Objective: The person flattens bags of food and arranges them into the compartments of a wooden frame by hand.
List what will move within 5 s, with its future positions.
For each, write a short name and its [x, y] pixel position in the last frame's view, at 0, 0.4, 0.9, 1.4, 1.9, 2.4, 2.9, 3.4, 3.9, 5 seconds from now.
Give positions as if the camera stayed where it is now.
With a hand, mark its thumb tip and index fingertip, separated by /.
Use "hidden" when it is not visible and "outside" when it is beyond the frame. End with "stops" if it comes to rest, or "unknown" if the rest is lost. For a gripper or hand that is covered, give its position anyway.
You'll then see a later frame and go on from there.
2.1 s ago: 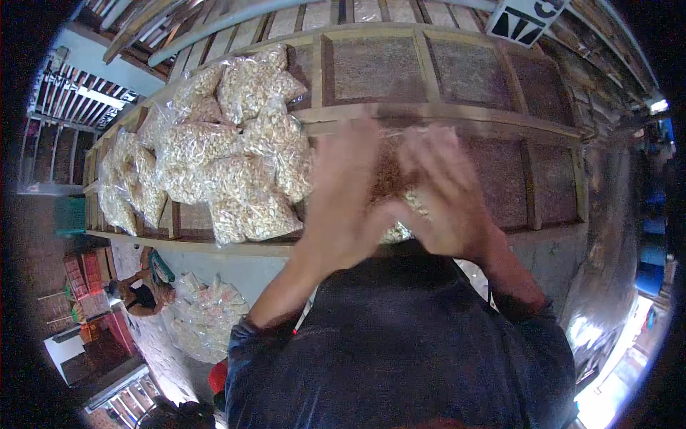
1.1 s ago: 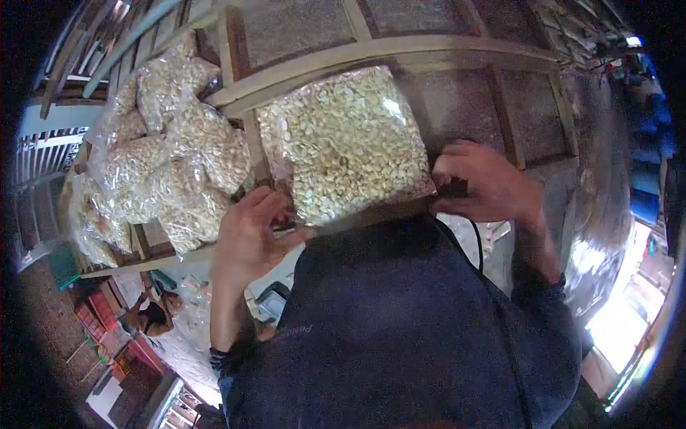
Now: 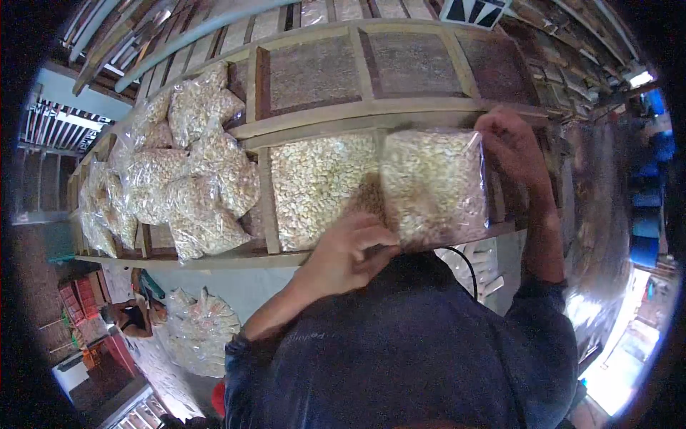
clear plastic bag of soybeans: [434, 188] [440, 177] [437, 179] [440, 182] [435, 175] [428, 163] stops
clear plastic bag of soybeans: [225, 172] [225, 172] [225, 172] [225, 172] [225, 172] [227, 175] [287, 169] [396, 191] [433, 178] [433, 176]
left hand: [389, 250]/[393, 243] [400, 241]/[397, 230] [411, 206]/[400, 134] [408, 204]/[413, 137] [424, 217]/[421, 146] [218, 160]/[205, 146] [198, 189]/[213, 149] [343, 142]/[391, 145] [390, 190]/[382, 163] [405, 185]/[393, 175]
right hand: [482, 134]/[480, 128] [483, 131]/[482, 122] [427, 189]/[423, 146] [423, 186]/[429, 143] [438, 170]/[461, 130] [442, 123]/[447, 76] [318, 187]/[304, 129] [414, 196]/[409, 164] [493, 180]/[508, 152] [471, 167]/[475, 145]

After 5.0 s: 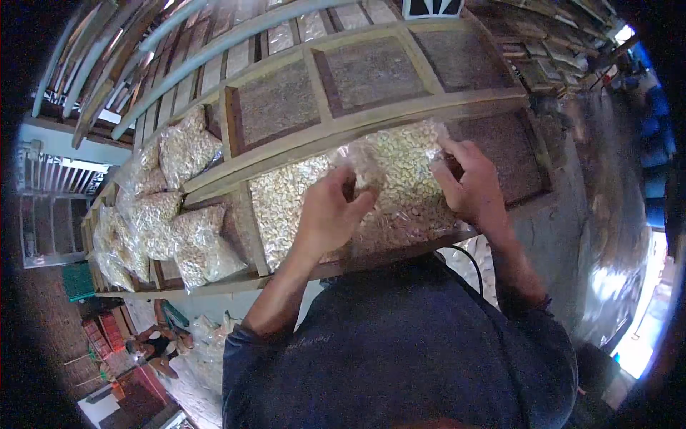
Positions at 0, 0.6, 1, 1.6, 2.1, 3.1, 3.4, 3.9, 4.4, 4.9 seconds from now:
clear plastic bag of soybeans: [402, 184] [417, 192] [397, 186] [416, 186] [415, 185] [497, 167] [506, 156] [518, 161] [508, 163] [501, 158]
left hand: [372, 199]/[360, 190] [383, 193]/[392, 183] [388, 192]/[334, 135] [341, 151]/[341, 146] [371, 259]/[369, 248] [470, 230]/[469, 227] [493, 212]/[488, 209] [508, 177]/[499, 121] [507, 191]/[494, 122] [407, 185]/[406, 159]
right hand: [439, 168]/[443, 144] [442, 171]/[417, 170] [422, 198]/[419, 158] [447, 125]/[442, 118] [483, 227]/[487, 217] [522, 117]/[521, 110] [526, 115]/[523, 107] [501, 154]/[502, 115] [490, 163]/[496, 120] [508, 132]/[520, 96]

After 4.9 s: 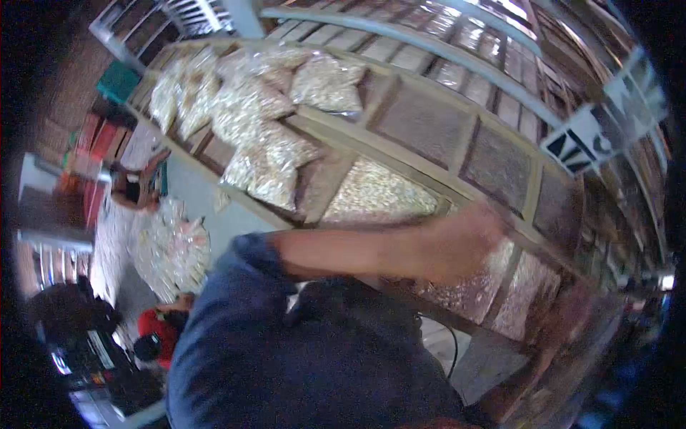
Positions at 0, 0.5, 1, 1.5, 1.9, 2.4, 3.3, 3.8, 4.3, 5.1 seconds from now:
clear plastic bag of soybeans: [268, 166] [262, 165] [372, 197] [426, 240] [412, 234] [405, 237] [420, 254] [420, 251] [430, 247] [507, 170]
left hand: [470, 265]/[481, 247] [286, 143]/[285, 138] [324, 166]/[351, 157] [414, 212]/[399, 203] [397, 241]/[398, 203] [380, 248]/[378, 220] [375, 238]/[366, 225] [352, 253]/[360, 247] [362, 261]/[370, 256] [476, 168]/[470, 153]
right hand: [545, 285]/[572, 268] [465, 182]/[487, 156] [449, 190]/[466, 174] [480, 238]/[493, 234] [407, 245]/[424, 208] [411, 253]/[431, 213] [451, 310]/[460, 308] [430, 315]/[437, 310] [490, 234]/[492, 229] [530, 146]/[535, 132]

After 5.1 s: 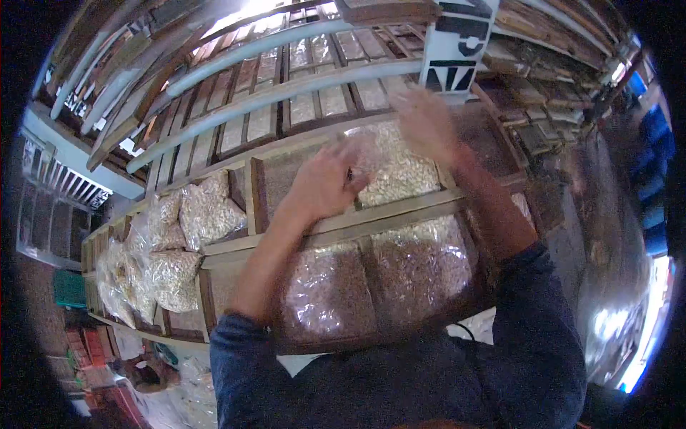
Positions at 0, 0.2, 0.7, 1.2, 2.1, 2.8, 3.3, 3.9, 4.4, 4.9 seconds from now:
clear plastic bag of soybeans: [210, 212] [210, 212] [210, 212] [210, 212] [214, 207] [312, 316] [331, 318] [359, 300] [366, 295] [364, 293]
left hand: [364, 192]/[352, 179] [372, 180]/[366, 128] [374, 187]/[366, 135] [367, 184]/[366, 134] [220, 193]/[210, 178] [281, 314]/[301, 283] [329, 311]/[295, 260] [301, 265]/[302, 259] [320, 343]/[313, 340] [329, 345]/[321, 336]
right hand: [400, 121]/[395, 104] [374, 158]/[376, 120] [372, 158]/[379, 123] [364, 164]/[370, 128] [353, 159]/[347, 120] [322, 290]/[323, 263] [369, 296]/[371, 257] [404, 243]/[395, 236] [428, 329]/[430, 321] [407, 245]/[397, 231]

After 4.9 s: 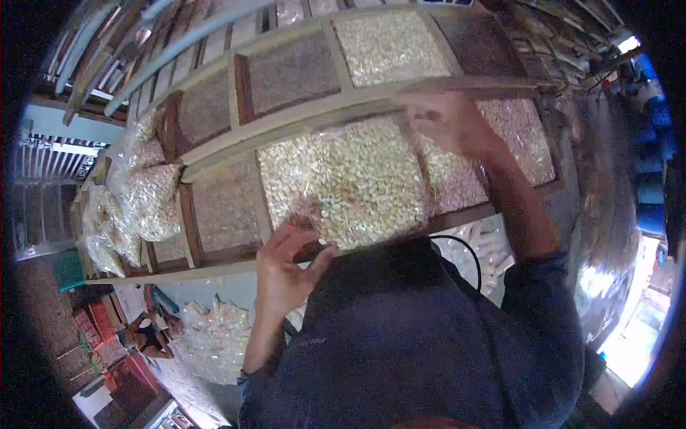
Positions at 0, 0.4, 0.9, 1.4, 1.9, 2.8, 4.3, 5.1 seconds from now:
clear plastic bag of soybeans: [367, 182] [403, 157] [490, 41] [498, 35] [489, 40] [480, 49] [465, 41] [465, 41]
clear plastic bag of soybeans: [139, 145] [139, 145] [139, 145] [139, 145] [139, 145] [139, 145] [251, 149] [327, 187]
left hand: [327, 248]/[317, 237] [349, 240]/[355, 230] [462, 72]/[465, 68] [485, 51]/[475, 22] [449, 50]/[437, 1] [474, 63]/[463, 13] [171, 215]/[163, 176] [241, 172]/[223, 161]
right hand: [414, 125]/[403, 109] [442, 100]/[437, 94] [492, 19]/[491, 17] [486, 24]/[485, 1] [457, 47]/[450, 20] [470, 43]/[474, 16] [240, 113]/[225, 125] [382, 160]/[395, 117]

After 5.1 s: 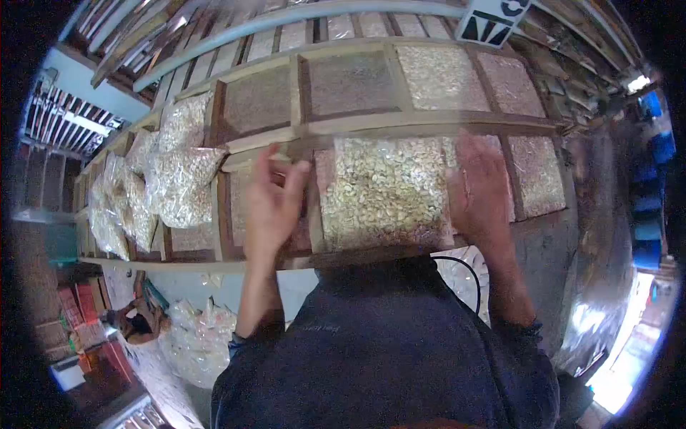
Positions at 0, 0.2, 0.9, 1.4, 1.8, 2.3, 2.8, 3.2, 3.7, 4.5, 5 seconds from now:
clear plastic bag of soybeans: [388, 193] [384, 192] [331, 246] hidden hidden hidden hidden hidden hidden hidden hidden
clear plastic bag of soybeans: [188, 186] [186, 188] [317, 178] [388, 197] [375, 191] [366, 188] [375, 185] [384, 185] [390, 186] [387, 184] [383, 164]
left hand: [307, 166]/[283, 153] [228, 165]/[197, 152] [250, 262]/[234, 192] [359, 209]/[361, 185] [342, 240]/[316, 191] [319, 192]/[297, 170] [294, 153]/[301, 130] [332, 135]/[336, 127] [336, 198]/[319, 195] [344, 236]/[337, 223] [324, 192]/[329, 181]
right hand: [441, 175]/[455, 140] [387, 211]/[383, 162] [342, 140]/[304, 146] [428, 193]/[424, 182] [383, 207]/[376, 155] [362, 216]/[359, 168] [417, 118]/[398, 104] [451, 136]/[447, 128] [463, 207]/[469, 201] [452, 128]/[450, 122] [414, 88]/[411, 81]

